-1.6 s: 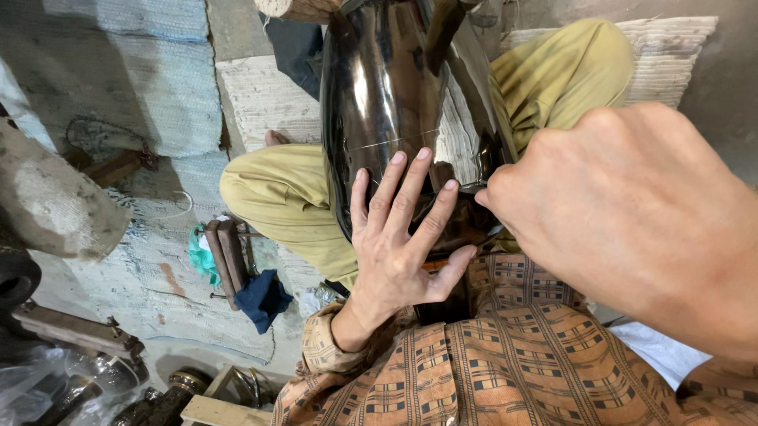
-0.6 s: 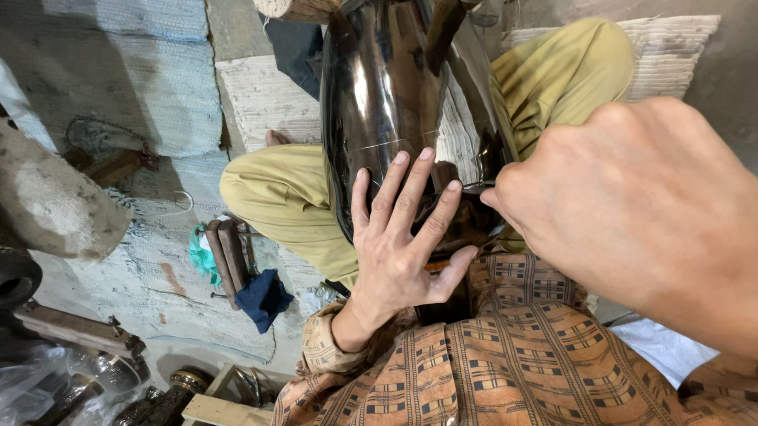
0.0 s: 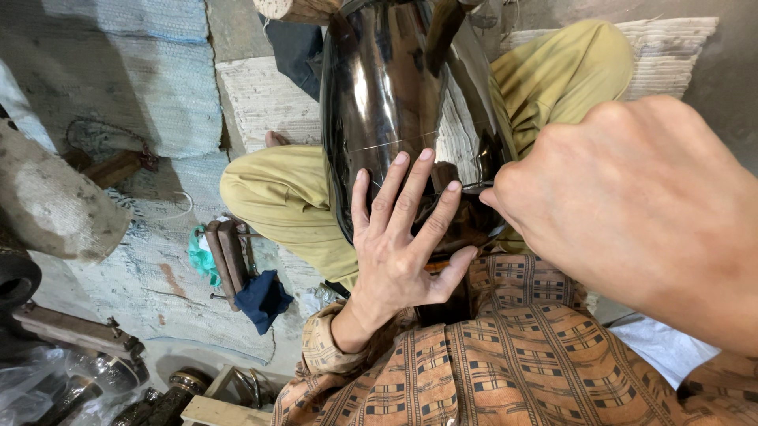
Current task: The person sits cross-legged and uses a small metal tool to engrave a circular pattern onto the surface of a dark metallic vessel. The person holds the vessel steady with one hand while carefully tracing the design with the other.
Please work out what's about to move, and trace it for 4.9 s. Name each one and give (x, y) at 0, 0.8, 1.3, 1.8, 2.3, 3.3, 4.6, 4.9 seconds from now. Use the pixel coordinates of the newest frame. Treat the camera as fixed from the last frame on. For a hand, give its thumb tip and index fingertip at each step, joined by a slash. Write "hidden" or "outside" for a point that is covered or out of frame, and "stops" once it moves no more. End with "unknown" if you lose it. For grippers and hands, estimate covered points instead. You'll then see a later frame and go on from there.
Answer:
metal divider compass: (484, 188) (498, 184) (495, 189) (516, 199) (521, 197) (516, 195) (533, 196) (520, 204)
dark glossy metal vessel: (412, 118) (412, 121) (404, 126) (396, 126) stops
left hand: (471, 247)/(458, 184) (450, 252)/(411, 192) (459, 252)/(456, 208) (464, 256)/(469, 195) (465, 255)/(468, 193) (462, 254)/(466, 196) (466, 260)/(452, 223) (460, 258)/(470, 202)
right hand: (506, 206)/(564, 214) (498, 212)/(557, 214) (501, 215)/(556, 213) (518, 229)/(542, 198) (524, 230)/(549, 198) (519, 229)/(554, 213) (547, 222)/(536, 175) (538, 231)/(525, 186)

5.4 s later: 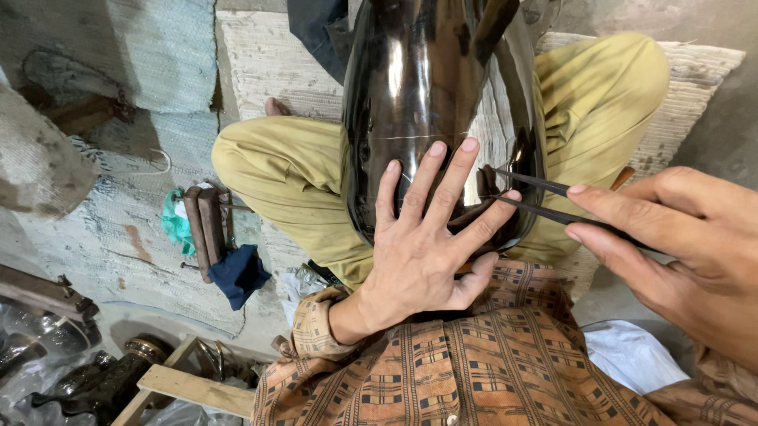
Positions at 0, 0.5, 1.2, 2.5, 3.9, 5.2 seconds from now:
metal divider compass: (566, 205) (563, 203) (558, 205) (522, 196) (541, 185) (548, 191)
dark glossy metal vessel: (443, 112) (443, 110) (452, 115) (459, 110) (448, 106) (441, 110)
left hand: (488, 256)/(516, 196) (488, 256)/(513, 197) (492, 250)/(496, 189) (490, 247)/(497, 183) (488, 250)/(496, 201) (489, 256)/(508, 193)
right hand: (579, 234)/(574, 188) (575, 234)/(572, 185) (550, 241)/(579, 195) (576, 230)/(586, 235) (543, 227)/(562, 178) (548, 229)/(553, 173)

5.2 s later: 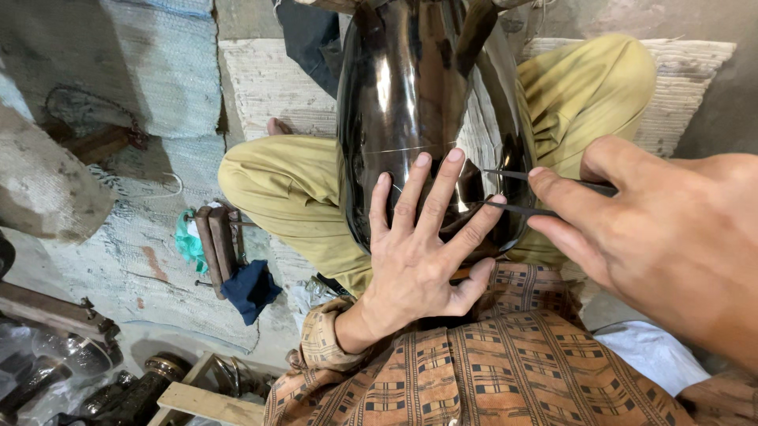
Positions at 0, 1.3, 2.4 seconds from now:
metal divider compass: (539, 195) (538, 190) (511, 199)
left hand: (489, 261)/(501, 199) (486, 259)/(499, 202) (487, 249)/(482, 188)
right hand: (542, 231)/(542, 177) (536, 226)/(547, 171) (547, 241)/(574, 228)

